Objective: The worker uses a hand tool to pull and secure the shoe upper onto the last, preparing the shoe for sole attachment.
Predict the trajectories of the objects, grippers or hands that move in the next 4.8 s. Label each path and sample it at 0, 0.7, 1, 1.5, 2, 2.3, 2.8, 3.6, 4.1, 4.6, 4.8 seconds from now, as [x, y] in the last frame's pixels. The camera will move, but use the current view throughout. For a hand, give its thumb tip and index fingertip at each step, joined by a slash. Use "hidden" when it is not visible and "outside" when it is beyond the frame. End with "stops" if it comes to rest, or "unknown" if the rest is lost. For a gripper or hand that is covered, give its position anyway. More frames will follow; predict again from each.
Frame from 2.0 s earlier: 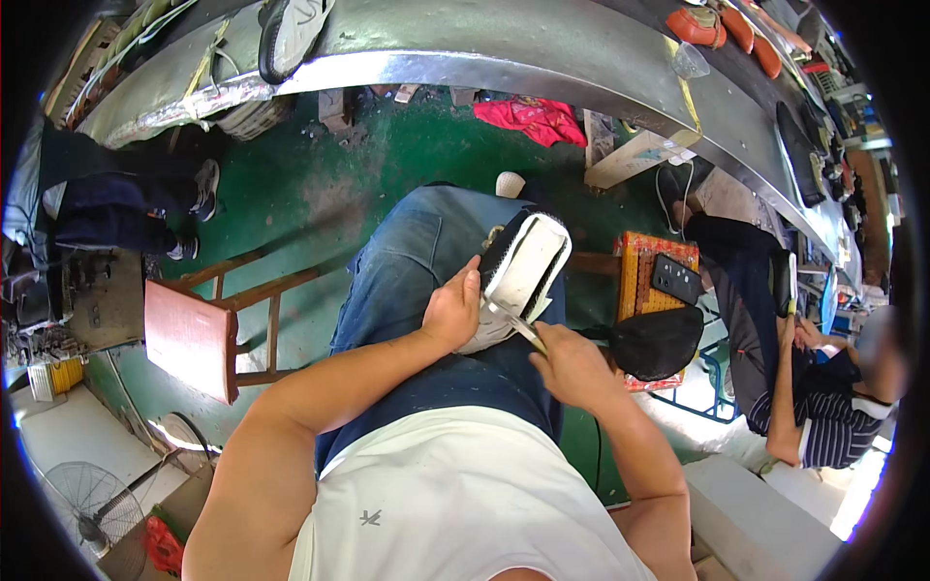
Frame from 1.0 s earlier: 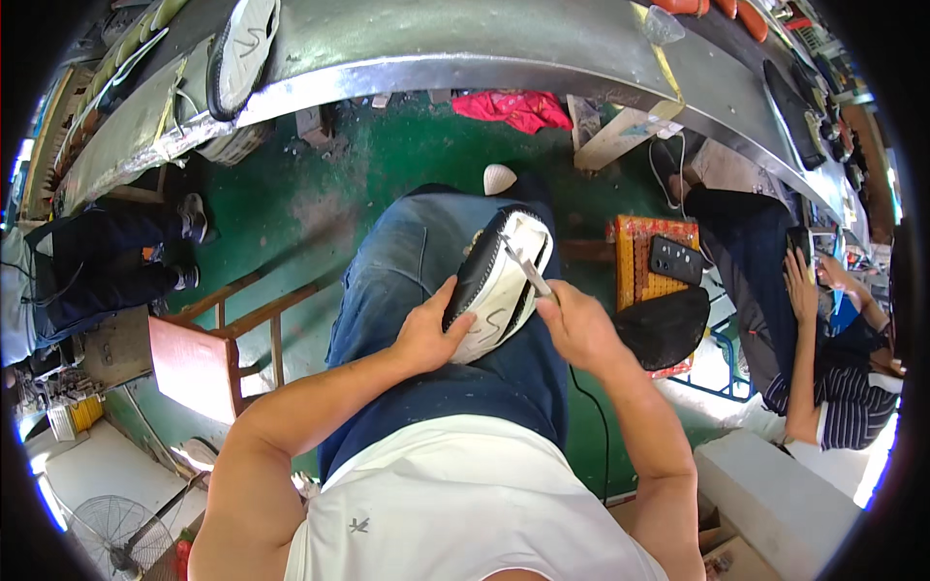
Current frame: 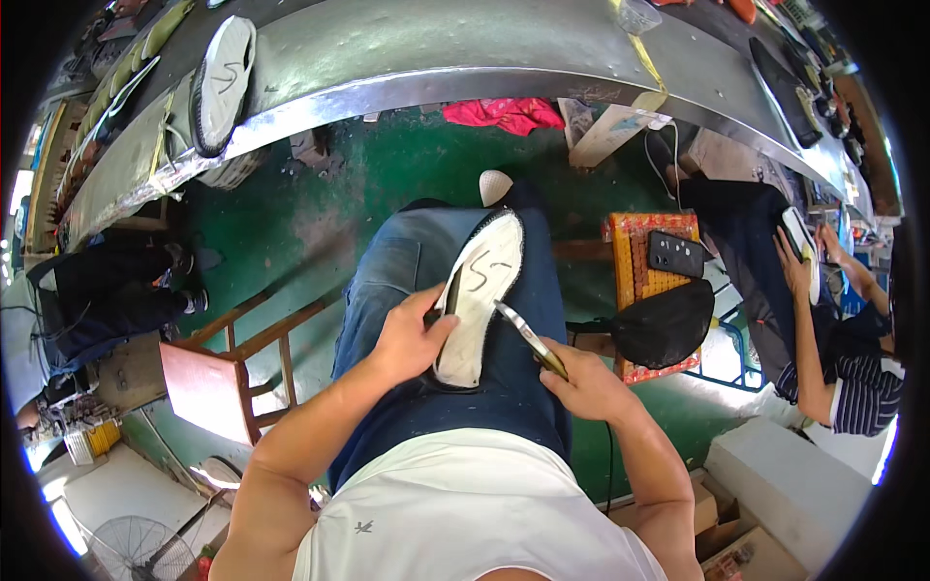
metal lasting pliers: [529, 336] [498, 319] [516, 288] [525, 252] [504, 292] [498, 358] [519, 365] [528, 295] [534, 283] [535, 294] [522, 308]
black shoe on last, marked 5: [478, 298] [480, 295] [485, 296] [484, 297] [483, 301] [480, 303] [490, 304] outside outside stops
black shoe on last, marked 5: [222, 84] [222, 84] [222, 84] [222, 84] [222, 84] [222, 84] [222, 84] [223, 85] [223, 86] [330, 234] [422, 301]
left hand: [451, 320]/[450, 290] [468, 291]/[459, 260] [475, 298]/[457, 254] [479, 297]/[491, 261] [479, 304]/[451, 260] [484, 299]/[471, 260] [470, 361]/[453, 302] outside [249, 33]/[230, 25] [329, 184]/[322, 130] [411, 278]/[414, 219]
right hand: [544, 378]/[541, 342] [500, 355]/[508, 347] [520, 319]/[527, 316] [530, 276]/[528, 296] [511, 317]/[529, 320] [516, 382]/[529, 367] [535, 389]/[542, 401] [538, 314]/[524, 330] [549, 298]/[530, 320] [529, 328]/[528, 325] [522, 352]/[518, 331]

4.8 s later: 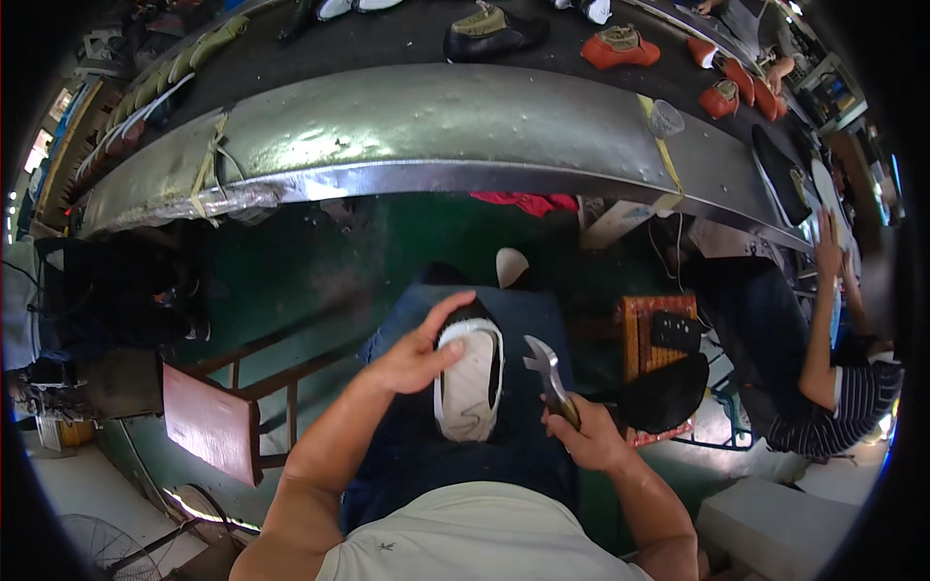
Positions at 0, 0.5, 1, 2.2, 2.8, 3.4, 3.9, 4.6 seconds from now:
metal lasting pliers: [552, 381] [517, 375] [507, 346] [501, 351] [552, 343] [549, 398] [520, 391] [553, 355]
black shoe on last, marked 5: [469, 370] [475, 383] [473, 374] [477, 374] [487, 367] [517, 368] [510, 356] [506, 359]
left hand: [465, 349]/[468, 295] [473, 354]/[478, 298] [479, 335]/[482, 288] [481, 306]/[483, 291] [470, 367]/[473, 306] [502, 409]/[491, 345] [470, 342]/[485, 339] [500, 364]/[503, 326]
right hand: [551, 419]/[547, 400] [532, 412]/[510, 407] [521, 382]/[501, 381] [515, 394]/[524, 368] [531, 380]/[543, 369] [566, 423]/[567, 397] [525, 418]/[532, 406] [565, 387]/[569, 389]

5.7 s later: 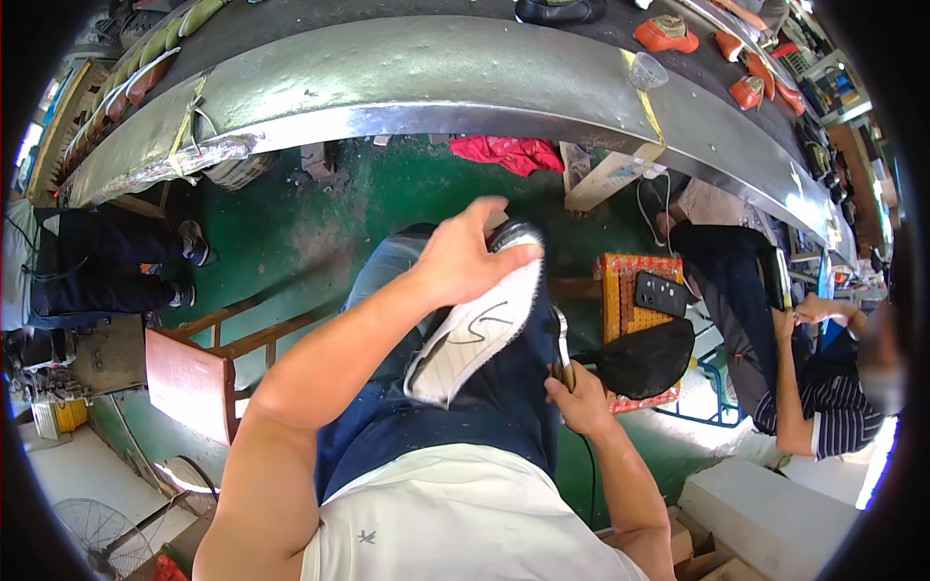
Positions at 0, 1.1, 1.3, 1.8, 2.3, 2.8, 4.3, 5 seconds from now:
metal lasting pliers: [562, 349] [523, 339] [530, 336] [549, 326] [520, 306] [558, 327] [552, 237] [554, 240]
black shoe on last, marked 5: [474, 320] [489, 320] [493, 320] [494, 318] [499, 324] [486, 317] [584, 5] [584, 5]
left hand: [520, 280]/[502, 223] [478, 350]/[470, 284] [477, 342]/[472, 288] [482, 330]/[503, 295] [484, 350]/[466, 295] [464, 347]/[465, 295] outside outside
right hand: [553, 378]/[553, 377] [545, 360]/[542, 326] [537, 355]/[539, 334] [544, 349]/[539, 361] [526, 336]/[536, 339] [552, 351]/[543, 359] [557, 242]/[547, 261] [559, 242]/[543, 257]

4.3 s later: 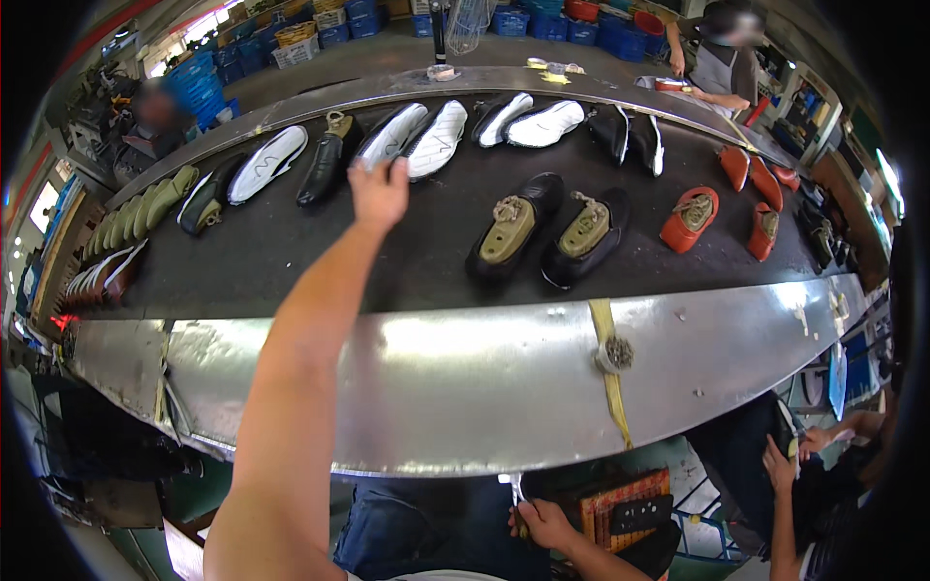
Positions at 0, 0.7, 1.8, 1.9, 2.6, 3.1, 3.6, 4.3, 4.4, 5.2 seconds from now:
metal lasting pliers: [517, 497] [519, 500] [495, 569] outside outside outside outside outside outside [509, 577]
black shoe on last, marked 2: [437, 139] [421, 195] [313, 562] outside outside outside outside outside outside outside
black shoe on last, marked 2: [391, 138] [379, 172] [233, 391] stops
left hand: [407, 166]/[389, 162] [380, 207]/[349, 207] [328, 502]/[328, 450] [360, 572]/[352, 520] [389, 577]/[390, 548] [392, 561]/[394, 536] outside outside outside outside/[445, 579]
right hand: [520, 505]/[513, 516] [523, 504]/[508, 515] outside/[483, 580] outside outside outside outside outside outside outside

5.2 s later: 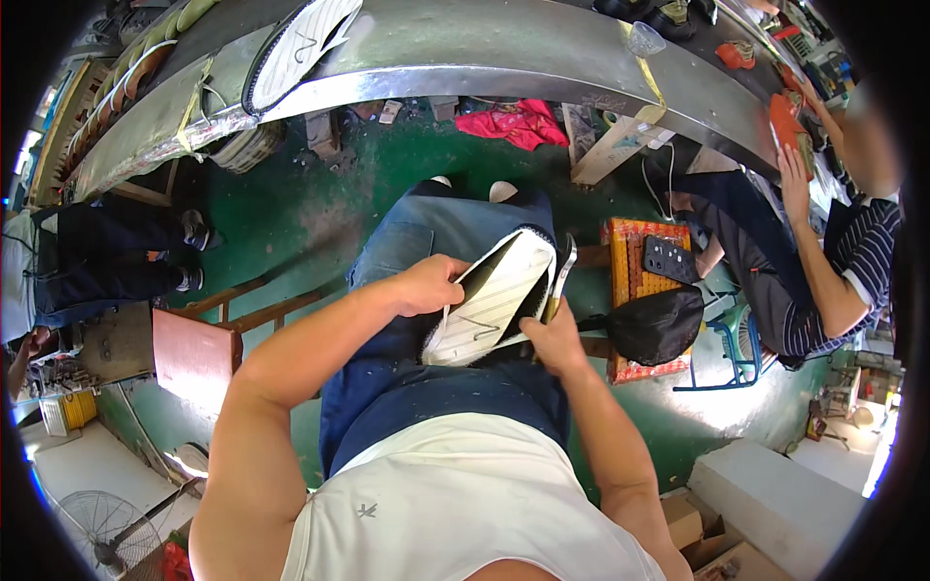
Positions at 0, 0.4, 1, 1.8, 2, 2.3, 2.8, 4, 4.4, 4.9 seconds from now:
metal lasting pliers: [561, 279] [540, 340] [534, 311] [543, 293] [519, 322] [577, 310] [538, 321] [528, 292] [527, 256] [519, 326]
black shoe on last, marked 2: [491, 296] [507, 298] [507, 285] [515, 289] [515, 290] [516, 259] [502, 287] [502, 271] [501, 272] [494, 279]
left hand: [462, 297]/[489, 285] [465, 341]/[477, 279] [479, 295]/[481, 266] [473, 342]/[486, 271] [462, 349]/[461, 276] [482, 302]/[497, 216] [470, 270]/[483, 269] [486, 289]/[500, 250] [487, 290]/[505, 259] [496, 288]/[490, 261]
right hand: [522, 314]/[532, 299] [545, 363]/[549, 342] [544, 346]/[552, 326] [547, 320]/[556, 314] [531, 338]/[537, 332] [564, 339]/[558, 332] [550, 352]/[549, 327] [527, 313]/[517, 321] [534, 274]/[542, 292] [530, 343]/[542, 350]

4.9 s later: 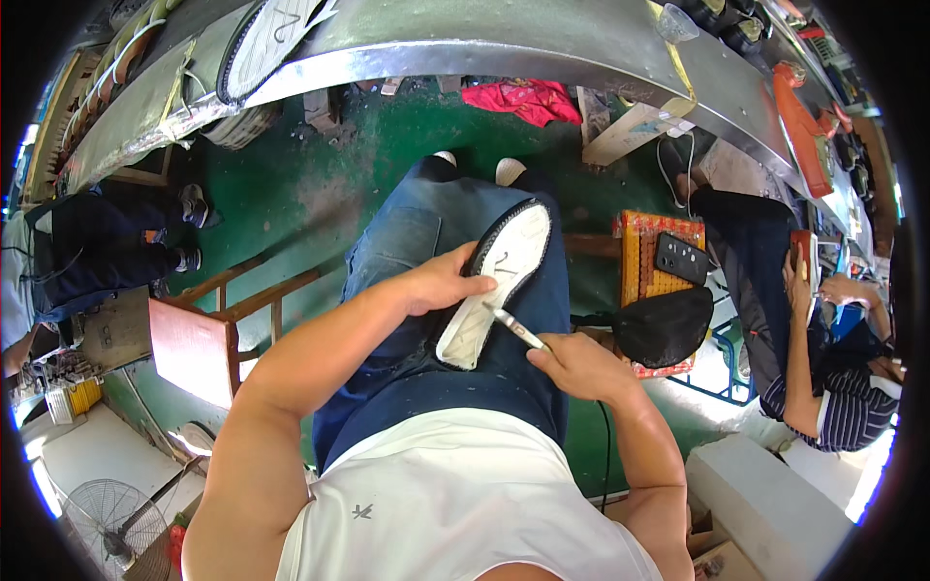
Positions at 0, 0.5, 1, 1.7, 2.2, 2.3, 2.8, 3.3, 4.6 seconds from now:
metal lasting pliers: [519, 330] [511, 354] [536, 310] [553, 269] [545, 285] [552, 294] [504, 299] [480, 255] hidden
black shoe on last, marked 2: [494, 282] [506, 292] [489, 285] outside outside outside outside outside hidden
black shoe on last, marked 2: [272, 39] [272, 39] [272, 39] [272, 39] [297, 62] [346, 136] [456, 290] [444, 275] [508, 316]
left hand: [496, 287]/[492, 254] [485, 315]/[475, 272] [467, 319]/[463, 271] outside outside [363, 67]/[377, 30] [450, 252]/[454, 203] [430, 227]/[438, 193] [480, 301]/[484, 243]
right hand: [529, 350]/[542, 355] [521, 378]/[537, 373] [535, 338]/[536, 343] [566, 285]/[543, 303] [550, 305]/[535, 317] [544, 319]/[536, 319] [506, 348]/[494, 335] [492, 279]/[495, 260] [534, 313]/[505, 322]

